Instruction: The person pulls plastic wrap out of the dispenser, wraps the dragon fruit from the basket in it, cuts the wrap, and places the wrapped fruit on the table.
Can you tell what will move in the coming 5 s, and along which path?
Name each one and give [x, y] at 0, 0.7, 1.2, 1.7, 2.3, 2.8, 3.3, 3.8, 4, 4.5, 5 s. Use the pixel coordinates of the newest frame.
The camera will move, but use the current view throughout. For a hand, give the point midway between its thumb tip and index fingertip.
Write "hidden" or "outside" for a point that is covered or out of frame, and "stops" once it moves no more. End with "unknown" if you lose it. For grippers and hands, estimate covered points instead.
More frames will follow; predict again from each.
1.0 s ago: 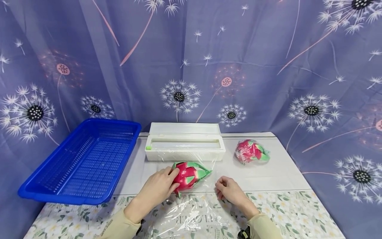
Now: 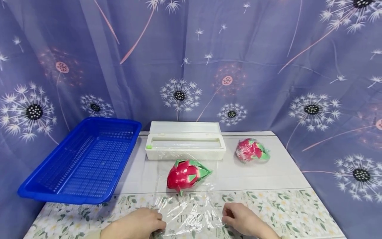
red and green dragon fruit: [187, 175] [187, 175] [187, 181] [187, 189] [187, 185] [187, 181] [185, 172] [186, 167] stops
clear plastic wrap sheet: [189, 202] [189, 193] [187, 197] [187, 202] [189, 191] [190, 178] [185, 167] stops
left hand: [162, 238] [154, 225] [148, 231] outside [152, 217] [157, 177] [157, 152] [161, 143] [164, 147] [169, 147] [167, 144]
right hand: [225, 218] [227, 203] [230, 218] [233, 229] [232, 206] [228, 181] [219, 160] [215, 155] [213, 156] [213, 162] [215, 165]

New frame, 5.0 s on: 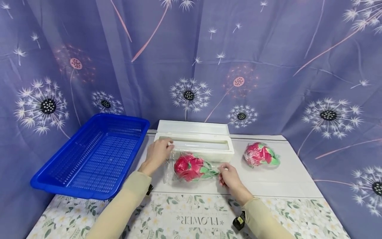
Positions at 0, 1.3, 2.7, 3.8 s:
left hand: [174, 143] [195, 165] [191, 160] [168, 163]
right hand: [222, 168] [197, 168] [198, 165] [220, 170]

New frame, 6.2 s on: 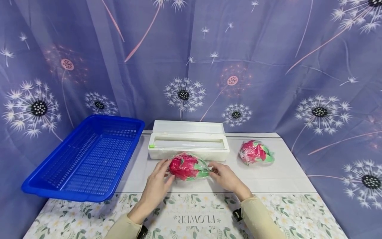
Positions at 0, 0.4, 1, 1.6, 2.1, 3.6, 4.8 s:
left hand: [174, 168] [172, 170] [178, 168] [173, 165] [159, 154] [159, 143] [159, 144]
right hand: [210, 171] [209, 171] [209, 173] [209, 172] [208, 161] [155, 146] [163, 145]

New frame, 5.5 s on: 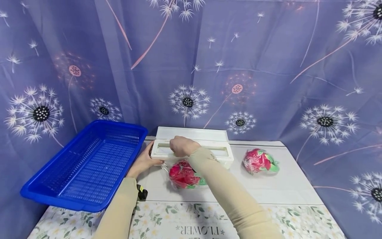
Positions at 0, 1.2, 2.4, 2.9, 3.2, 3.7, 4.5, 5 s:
clear plastic wrap sheet: [185, 172] [185, 172] [185, 172] [185, 172] [185, 172] [185, 172] [185, 172] [195, 173]
small green cutter slider: hidden [206, 154] [221, 156] [226, 156] [227, 157] [231, 157] stops
left hand: [162, 151] [163, 152] [163, 151] [162, 150] [163, 150] [162, 151] [165, 155] [167, 158]
right hand: [180, 153] [212, 153] [227, 155] [232, 156] [233, 157] [234, 159] [226, 160] [225, 161]

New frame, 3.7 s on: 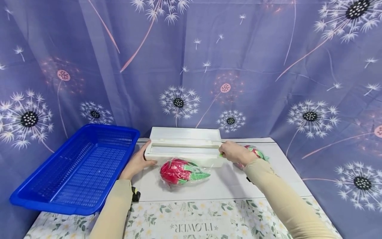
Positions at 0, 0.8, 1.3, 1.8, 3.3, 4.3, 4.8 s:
left hand: [154, 152] [158, 156] [159, 159] [159, 159] [169, 160] [172, 170] [175, 169]
right hand: [225, 156] [218, 157] [216, 159] [213, 158] [200, 168] [191, 180] [188, 187]

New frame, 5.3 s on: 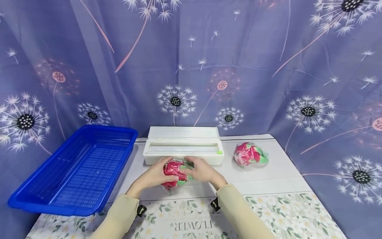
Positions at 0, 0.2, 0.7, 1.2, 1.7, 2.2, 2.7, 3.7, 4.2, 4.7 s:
right hand: [184, 164] [180, 165] [179, 167] [178, 167] [180, 168] [183, 164] [183, 158] [182, 154] stops

